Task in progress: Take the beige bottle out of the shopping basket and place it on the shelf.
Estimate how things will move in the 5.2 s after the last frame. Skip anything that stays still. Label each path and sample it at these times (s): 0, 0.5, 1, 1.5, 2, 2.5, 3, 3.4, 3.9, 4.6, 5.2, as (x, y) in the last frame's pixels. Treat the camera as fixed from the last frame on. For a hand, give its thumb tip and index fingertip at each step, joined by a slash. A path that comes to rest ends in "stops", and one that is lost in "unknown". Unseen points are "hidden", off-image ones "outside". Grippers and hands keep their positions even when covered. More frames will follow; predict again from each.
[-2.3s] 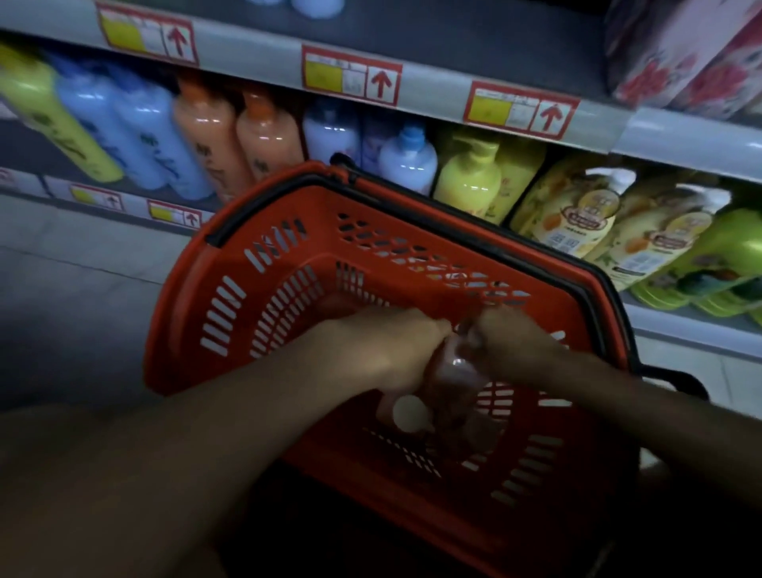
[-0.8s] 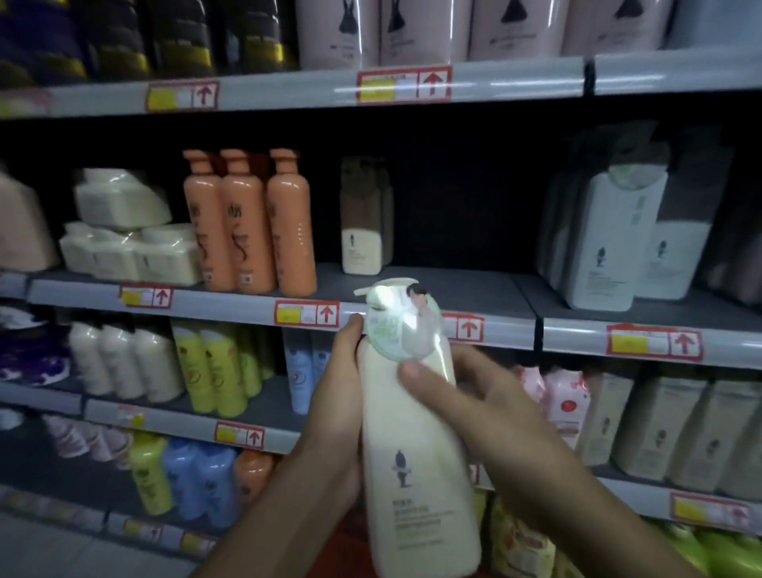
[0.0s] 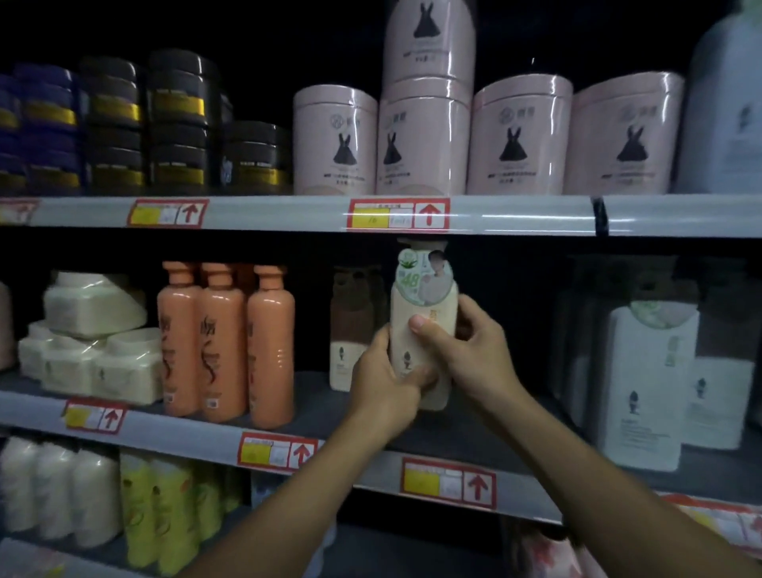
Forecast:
beige pump bottle: outside outside outside outside outside outside outside outside outside (420, 507) (421, 338)
left hand: (435, 370)/(412, 328) (417, 378)/(400, 355) (417, 373)/(405, 359) (406, 363)/(393, 351) outside outside outside outside outside outside/(394, 521) (443, 394)/(406, 368)
right hand: (414, 322)/(426, 300) (411, 331)/(426, 316) (415, 322)/(434, 309) (415, 373)/(431, 354) outside outside outside outside outside (420, 491)/(427, 457) (424, 341)/(442, 329)

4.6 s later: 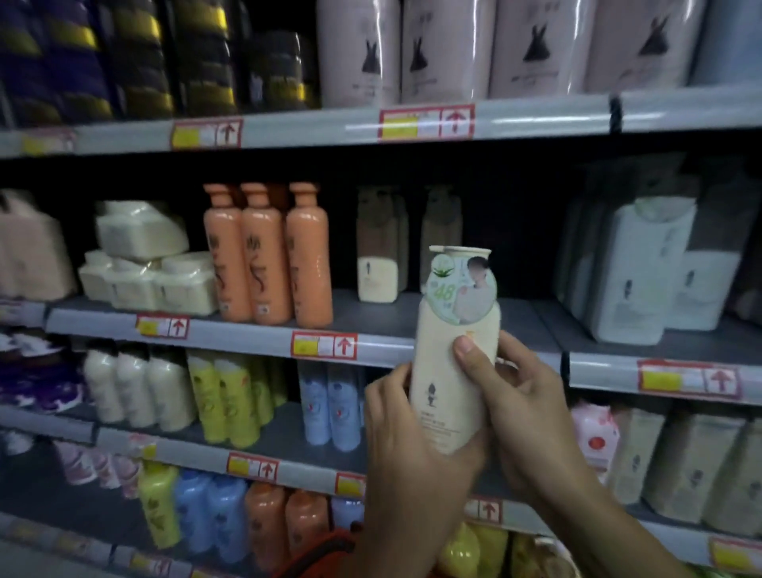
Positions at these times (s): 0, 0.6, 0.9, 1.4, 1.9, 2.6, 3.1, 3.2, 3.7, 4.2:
beige pump bottle: (455, 352) (444, 243) (446, 241) (438, 243) stops
left hand: (506, 431)/(434, 364) (462, 293)/(429, 273) (439, 276)/(428, 267) (437, 275)/(425, 265) (431, 287)/(423, 256) (394, 482)/(404, 469) outside outside outside outside
right hand: (454, 340)/(457, 324) (446, 249)/(460, 240) (444, 279)/(466, 272) (443, 277)/(456, 285) (444, 288)/(444, 277) (481, 519)/(484, 538) outside outside outside outside

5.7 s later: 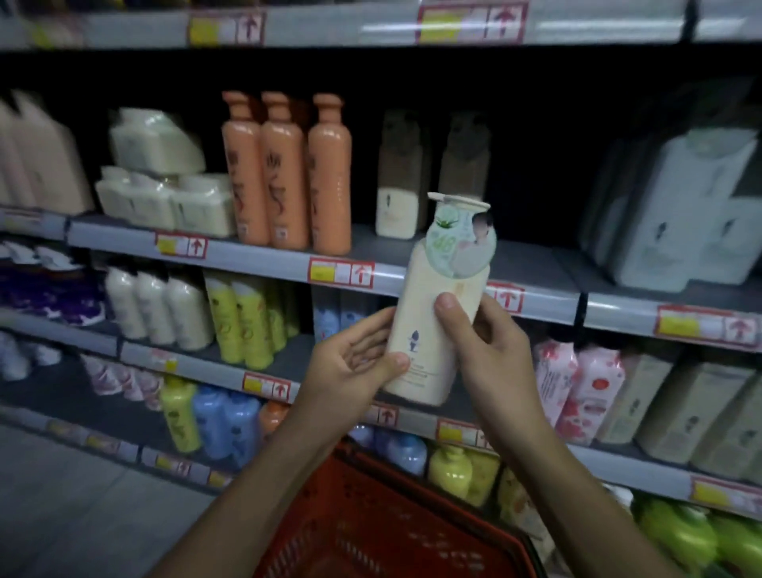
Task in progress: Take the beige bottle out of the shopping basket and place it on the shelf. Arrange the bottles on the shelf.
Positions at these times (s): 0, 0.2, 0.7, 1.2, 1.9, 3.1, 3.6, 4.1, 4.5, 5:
beige pump bottle: (438, 304) (433, 219) (406, 190) (398, 184) (397, 180) hidden (399, 188) stops
left hand: (402, 361)/(395, 311) (403, 278)/(398, 229) (392, 214)/(391, 190) (403, 220)/(370, 194) (419, 214)/(387, 192) unknown
right hand: (445, 295)/(439, 286) (435, 216)/(436, 205) (415, 183)/(426, 171) (400, 215)/(414, 212) (422, 205)/(428, 206) outside outside outside outside/(707, 351) (709, 167)/(673, 174)

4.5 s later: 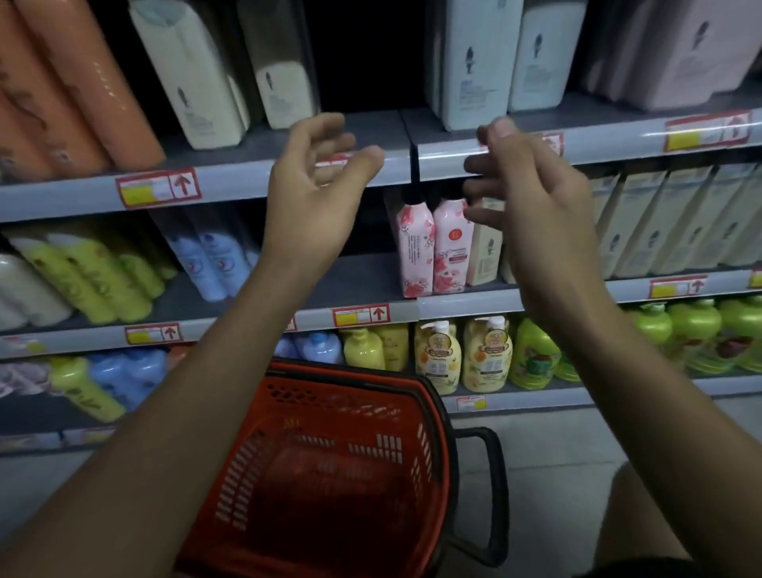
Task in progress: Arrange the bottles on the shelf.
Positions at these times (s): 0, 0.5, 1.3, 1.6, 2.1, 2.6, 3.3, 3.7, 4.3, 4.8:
left hand: (377, 149)/(349, 122) outside/(421, 11) unknown
right hand: (497, 132)/(459, 163) outside unknown

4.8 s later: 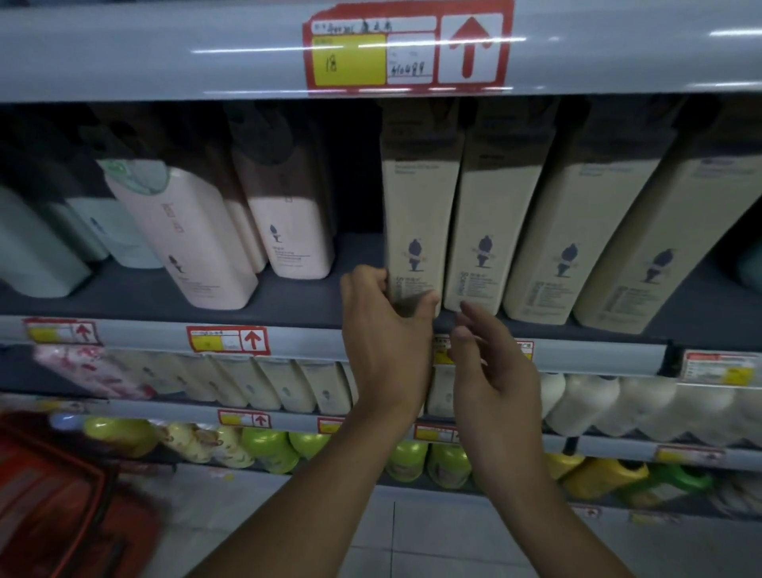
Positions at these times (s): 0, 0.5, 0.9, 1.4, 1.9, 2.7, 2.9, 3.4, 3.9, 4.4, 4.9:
tall beige carton: (579, 214) (579, 214) (579, 214) (579, 214) (586, 215) (599, 217) (599, 218) (599, 213) (582, 212) (611, 204) hidden
tall beige carton: (676, 220) (676, 220) (691, 220) (697, 218) (709, 215) stops
left hand: (436, 289)/(397, 282) (439, 300)/(405, 287) (579, 326)/(542, 289) (580, 322)/(544, 290) (519, 318)/(504, 294) (474, 323)/(462, 299) (437, 322)/(425, 297) (440, 349)/(428, 302) (445, 350)/(425, 303) (463, 308)/(449, 272) unknown
right hand: (462, 328)/(463, 298) (569, 331)/(582, 317) (602, 308)/(681, 276) (596, 306)/(651, 285) (527, 283)/(598, 264) (544, 293)/(621, 265) (464, 337)/(489, 300) (541, 300)/(555, 293) (555, 292)/(549, 296) (538, 315)/(524, 277) unknown

